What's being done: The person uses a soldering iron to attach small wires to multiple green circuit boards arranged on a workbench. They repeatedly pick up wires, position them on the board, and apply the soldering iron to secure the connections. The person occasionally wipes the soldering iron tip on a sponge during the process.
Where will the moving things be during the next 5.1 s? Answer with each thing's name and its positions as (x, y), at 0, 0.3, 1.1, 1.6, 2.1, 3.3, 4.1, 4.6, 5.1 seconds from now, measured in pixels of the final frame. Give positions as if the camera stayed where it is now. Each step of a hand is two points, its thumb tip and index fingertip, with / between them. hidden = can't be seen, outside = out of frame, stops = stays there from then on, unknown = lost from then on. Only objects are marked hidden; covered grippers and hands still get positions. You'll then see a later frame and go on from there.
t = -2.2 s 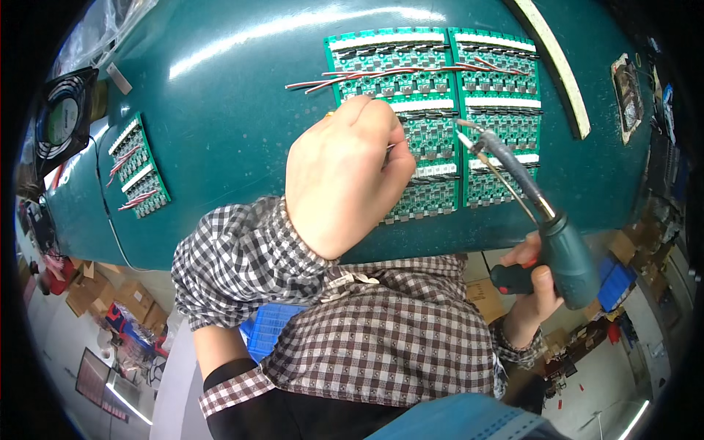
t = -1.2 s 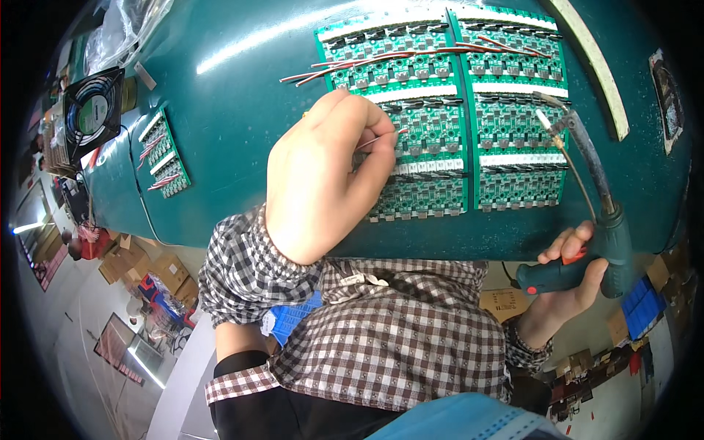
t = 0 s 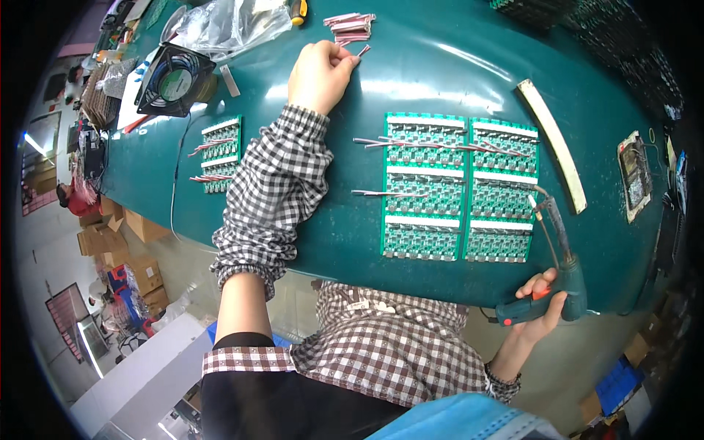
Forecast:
green soldering gun: (569, 277) (577, 276) (578, 281) (580, 280) (579, 288) (578, 292) (580, 291) (576, 284) (585, 285)
small bunch of red-white-black wires: (361, 52) (363, 57) (359, 64) (356, 69) (346, 73) (356, 63) stops
short red-white-black wire: hidden hidden hidden hidden hidden hidden (428, 212) (362, 71) (372, 114)
left hand: (356, 60)/(343, 59) (348, 64)/(340, 63) (349, 63)/(342, 61) (346, 64)/(341, 62) (343, 66)/(337, 60) (408, 220)/(416, 205) (406, 223)/(417, 213) (356, 74)/(347, 74) (398, 118)/(396, 112)
right hand: (567, 296)/(549, 271) (574, 294)/(556, 268) (576, 297)/(558, 270) (578, 300)/(559, 272) (575, 313)/(556, 285) (573, 319)/(555, 288) (575, 315)/(556, 287) (572, 299)/(553, 276) (580, 306)/(563, 277)

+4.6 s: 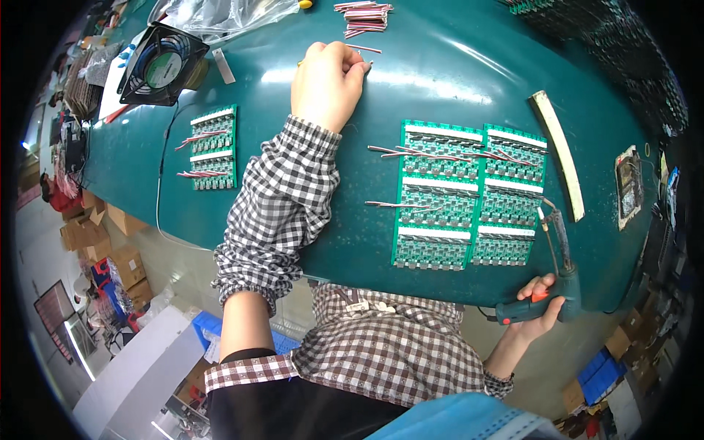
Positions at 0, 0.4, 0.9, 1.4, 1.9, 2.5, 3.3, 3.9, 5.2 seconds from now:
green soldering gun: (568, 286) (576, 287) (572, 280) (564, 122) (531, 103) (533, 111) (588, 209) (589, 231) (641, 338)
short red-white-black wire: (368, 64) (384, 113) (391, 102) (458, 136) (460, 142) (448, 150) (513, 218) (523, 224) (417, 193)
left hand: (362, 66)/(352, 66) (412, 119)/(409, 112) (382, 108)/(382, 101) (449, 137)/(456, 130) (444, 136)/(453, 138) (424, 116)/(429, 111) (504, 235)/(503, 226) (515, 234)/(510, 223) (431, 195)/(427, 190)
right hand: (564, 300)/(546, 277) (571, 307)/(555, 279) (566, 302)/(548, 277) (504, 151)/(532, 110) (473, 133)/(501, 90) (468, 141)/(500, 94) (527, 220)/(558, 182) (531, 229)/(564, 201) (641, 354)/(643, 311)

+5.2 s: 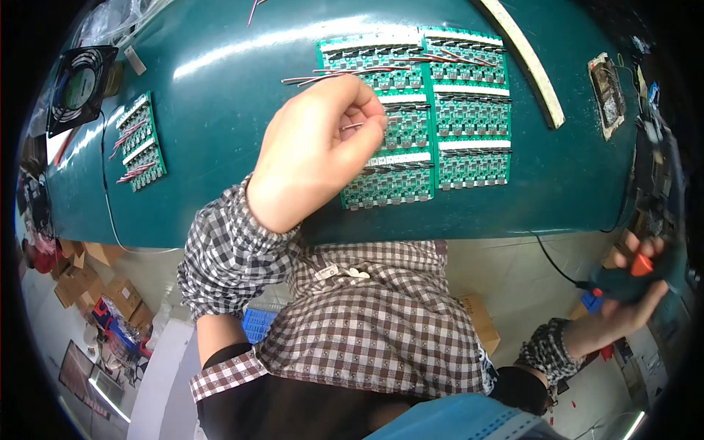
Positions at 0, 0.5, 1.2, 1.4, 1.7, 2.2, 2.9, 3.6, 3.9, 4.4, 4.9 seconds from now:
green soldering gun: (658, 269) (649, 263) (612, 242) (605, 241) (652, 272) (624, 233) (582, 235) (551, 240) (537, 243) (527, 247) (520, 252)
short red-white-black wire: (357, 124) (356, 124) (356, 119) (351, 117) (338, 118) (347, 120) (360, 124) (395, 133) (393, 134) (400, 132) (409, 130)
left hand: (376, 123)/(370, 119) (372, 123)/(367, 121) (376, 118)/(372, 115) (374, 115)/(365, 112) (355, 115)/(352, 113) (365, 117)/(360, 118) (375, 124)/(369, 120) (391, 131)/(392, 128) stops
right hand: (661, 289)/(655, 238) (636, 227)/(642, 220) (608, 253)/(595, 224) (600, 259)/(582, 223) (638, 264)/(643, 238) (614, 232)/(608, 214) (570, 256)/(560, 215) (525, 261)/(521, 225) (503, 264)/(512, 229) (478, 268)/(495, 238) (473, 267)/(494, 245)

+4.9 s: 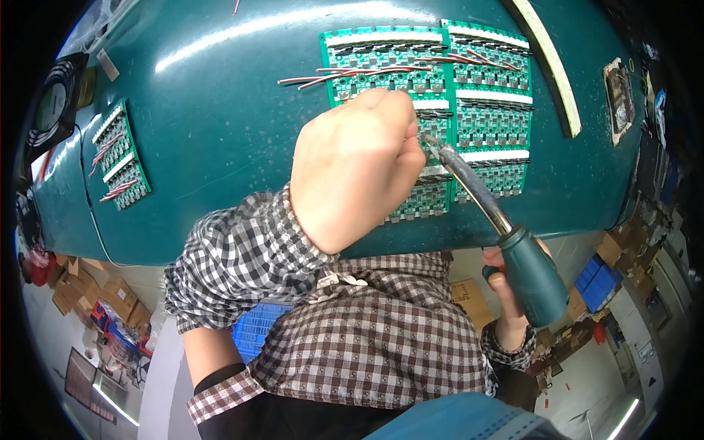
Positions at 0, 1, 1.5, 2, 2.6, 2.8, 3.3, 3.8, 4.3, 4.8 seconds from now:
green soldering gun: (526, 261) (526, 262) (528, 262) (531, 263) (527, 262) (526, 262) (528, 265) (531, 265) (530, 263) (648, 316)
short red-white-black wire: (418, 136) hidden hidden hidden hidden hidden hidden hidden hidden (401, 140)
right hand: (478, 276)/(499, 252) (477, 276)/(502, 250) (479, 276)/(503, 253) (484, 279)/(500, 252) (480, 279)/(497, 254) (477, 277)/(495, 257) (480, 279)/(497, 260) (483, 280)/(501, 254) (476, 283)/(500, 248) (640, 305)/(645, 282)

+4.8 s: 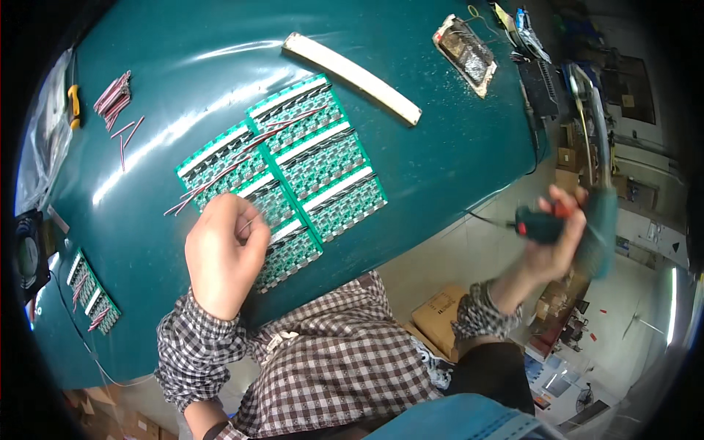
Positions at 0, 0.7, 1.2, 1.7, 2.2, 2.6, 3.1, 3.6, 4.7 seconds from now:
green soldering gun: (596, 214) (447, 241) (424, 256) (421, 256) (414, 243) (413, 238) (413, 249) (413, 258) (410, 263)
right hand: (577, 214)/(573, 189) (422, 272)/(415, 238) (389, 290)/(396, 259) (385, 291)/(391, 260) (396, 279)/(389, 252) (396, 273)/(390, 238) (390, 280)/(389, 256) (379, 293)/(386, 265) (374, 293)/(385, 271)

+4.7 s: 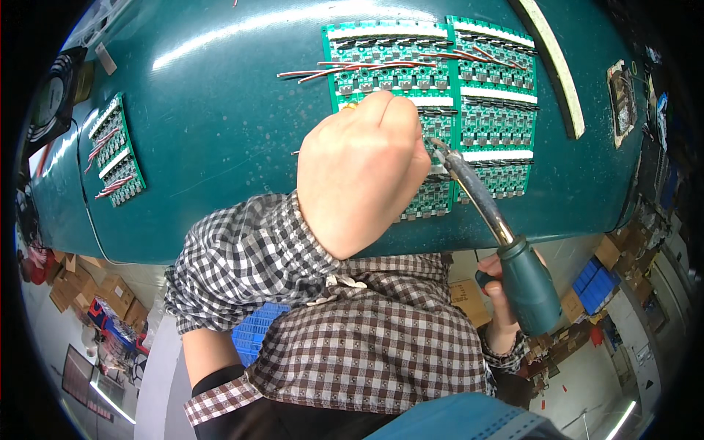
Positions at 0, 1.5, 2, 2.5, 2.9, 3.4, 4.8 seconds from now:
green soldering gun: (524, 269) (523, 269) (524, 269) (533, 271) (552, 268) (584, 234) (588, 175)
left hand: (401, 140)/(401, 136) (400, 139)/(400, 136) (402, 138)/(402, 135) (409, 139)/(410, 136) (411, 140)/(412, 137) (402, 140)/(402, 136) (442, 230)/(473, 201)
right hand: (478, 281)/(491, 263) (476, 282)/(500, 256) (477, 283)/(501, 258) (486, 285)/(508, 259) (515, 284)/(519, 256) (583, 250)/(560, 221) (588, 180)/(571, 162)

